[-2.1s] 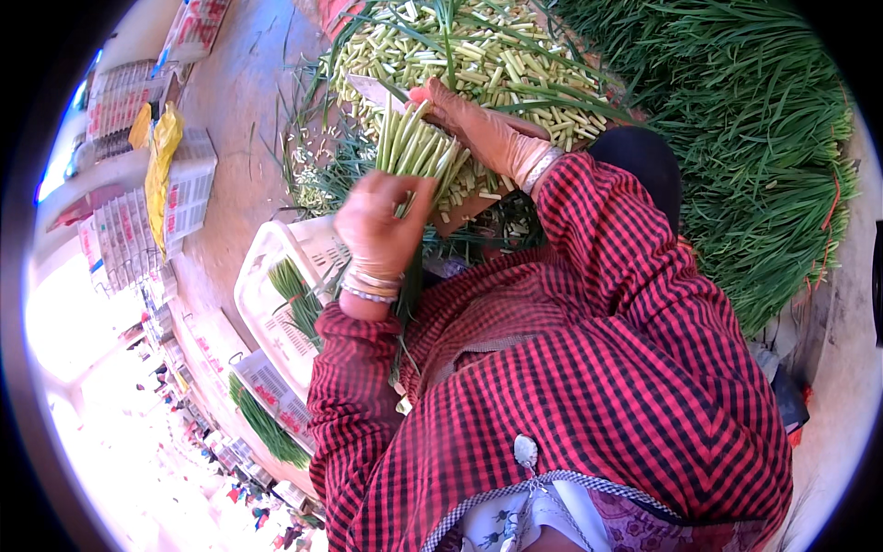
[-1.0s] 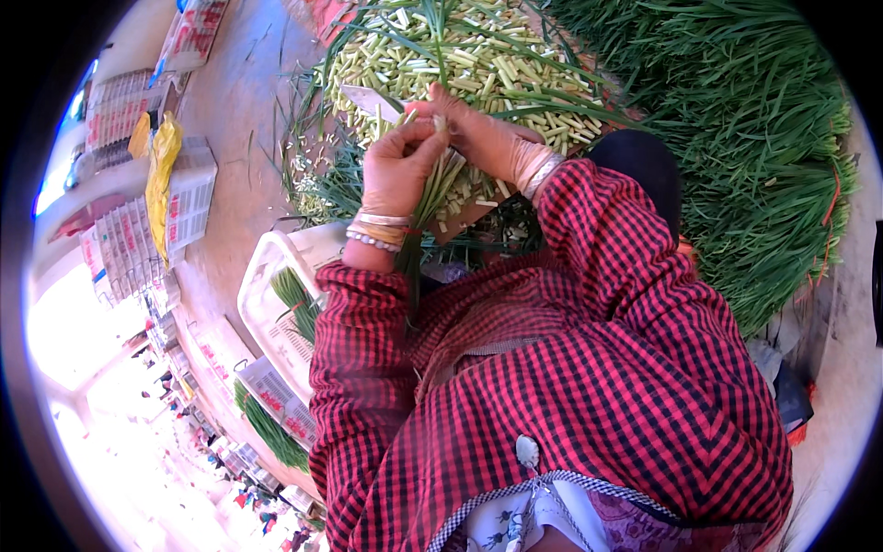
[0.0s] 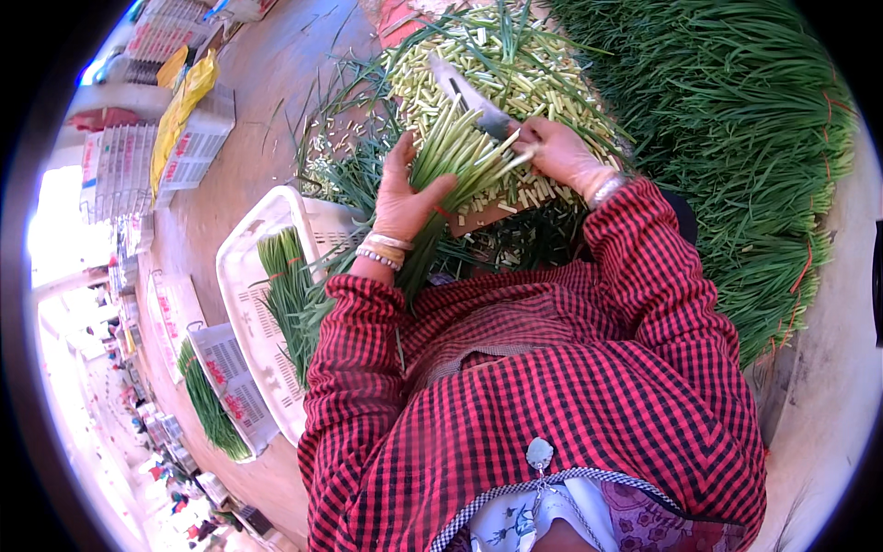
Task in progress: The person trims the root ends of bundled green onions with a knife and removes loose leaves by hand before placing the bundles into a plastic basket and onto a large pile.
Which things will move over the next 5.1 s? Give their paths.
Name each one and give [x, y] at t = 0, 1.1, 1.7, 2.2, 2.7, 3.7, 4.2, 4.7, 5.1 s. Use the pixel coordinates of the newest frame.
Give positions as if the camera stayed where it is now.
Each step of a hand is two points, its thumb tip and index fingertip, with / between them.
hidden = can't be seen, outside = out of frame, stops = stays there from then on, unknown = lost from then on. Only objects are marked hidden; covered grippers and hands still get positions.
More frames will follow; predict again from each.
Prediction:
green onion bundle with red tie: [421, 214] [396, 217] [411, 206] [415, 226] [473, 174] [327, 252] [315, 275] [396, 184] [440, 174]
knife with wooden handle: [483, 110] [498, 152] [479, 146] [477, 133] [500, 134] stops
left hand: [443, 182]/[404, 139] [482, 177]/[439, 153] [485, 185]/[443, 159] [444, 214]/[396, 156] [432, 242]/[422, 193] [274, 246]/[281, 211] [264, 272]/[269, 225] [363, 167]/[380, 143] [360, 183]/[382, 153]
right hand: [509, 141]/[520, 143] [552, 200]/[559, 186] [513, 174]/[524, 164] [505, 137]/[520, 132] [491, 160]/[462, 180] [448, 304]/[425, 266] [460, 285]/[466, 283] [361, 162]/[375, 80] [539, 66]/[540, 45]

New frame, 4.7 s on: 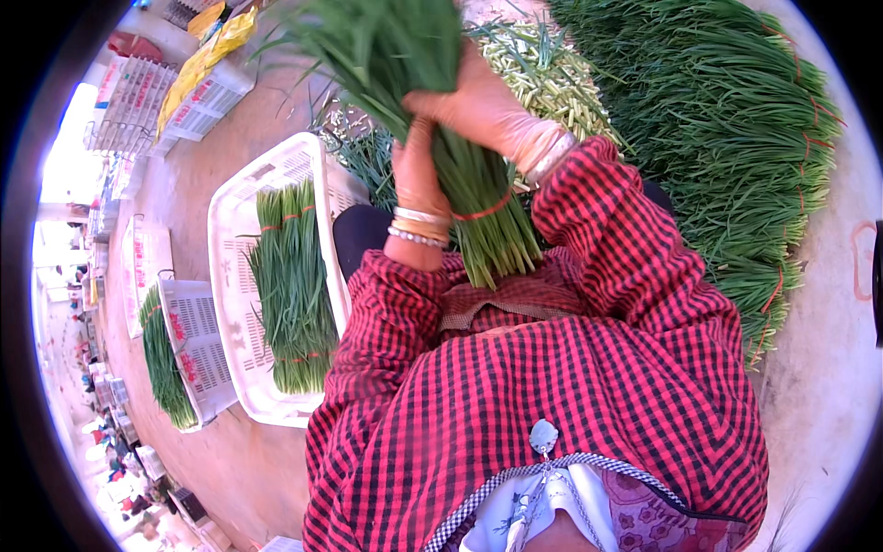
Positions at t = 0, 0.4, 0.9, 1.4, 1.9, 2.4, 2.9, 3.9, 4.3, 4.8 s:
green onion bundle with red tie: [441, 131] [484, 130] [499, 119] [471, 141] [495, 122] [462, 95] [479, 99] [544, 139] [546, 149] [564, 171]
left hand: [418, 109]/[432, 99] [411, 121]/[436, 104] [436, 68]/[455, 68] [440, 106]/[469, 102] [433, 104]/[463, 96] [404, 97]/[437, 84] [449, 125]/[455, 116] [503, 173]/[504, 161] [497, 182]/[500, 171] [525, 193]/[528, 182]
right hand: [426, 97]/[452, 43] [583, 64]/[582, 55] [500, 159]/[504, 127] [494, 164]/[481, 143] [581, 70]/[581, 56] [580, 115]/[566, 100] [610, 20]/[610, 8] outside outside outside

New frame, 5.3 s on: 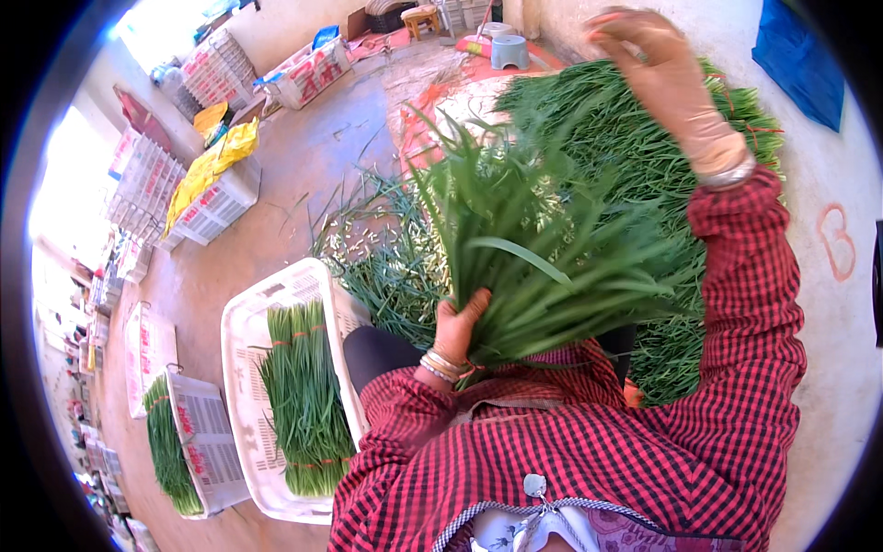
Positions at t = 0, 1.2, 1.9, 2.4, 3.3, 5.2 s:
green onion bundle with red tie: [524, 269] [494, 237] [447, 272] [387, 274] [240, 406] hidden
left hand: [485, 290]/[487, 279] [527, 256]/[457, 195] [403, 246]/[427, 221] [369, 274]/[371, 234] [246, 391]/[221, 373] [291, 326]/[274, 317]
right hand: [603, 64]/[599, 35] [485, 251]/[496, 213] [464, 308]/[464, 244] [428, 333]/[421, 241] [424, 332]/[422, 325] [665, 333]/[671, 333]

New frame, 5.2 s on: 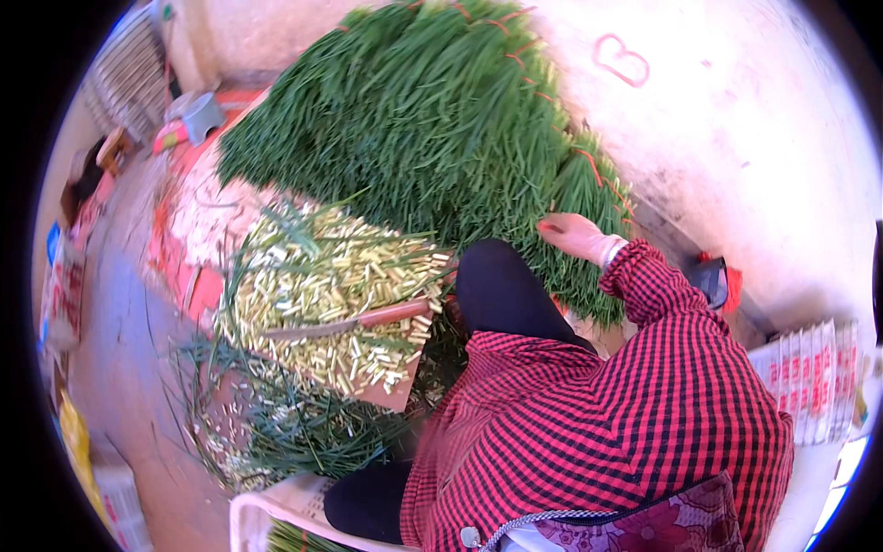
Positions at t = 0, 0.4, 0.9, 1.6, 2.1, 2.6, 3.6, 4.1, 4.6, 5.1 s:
knife with wooden handle: [352, 323] [352, 323] [352, 323] [352, 323] [340, 327] [346, 242] [377, 303] [373, 301] [328, 316] [330, 325]
green onion bundle with red tie: [579, 200] [579, 200] [576, 177] [566, 176] outside [347, 426] [347, 431] [346, 430] [341, 426] [339, 425]
left hand: outside [270, 512]/[252, 521] [341, 477]/[308, 478] [336, 283]/[325, 267] unknown
right hand: [544, 241]/[544, 236] [599, 295]/[602, 295] [555, 193]/[589, 193] [568, 229]/[543, 198] [398, 319]/[392, 294] [403, 283]/[388, 266] [435, 304]/[439, 289] [421, 301]/[427, 285] [363, 324]/[371, 310] [369, 330]/[369, 316]

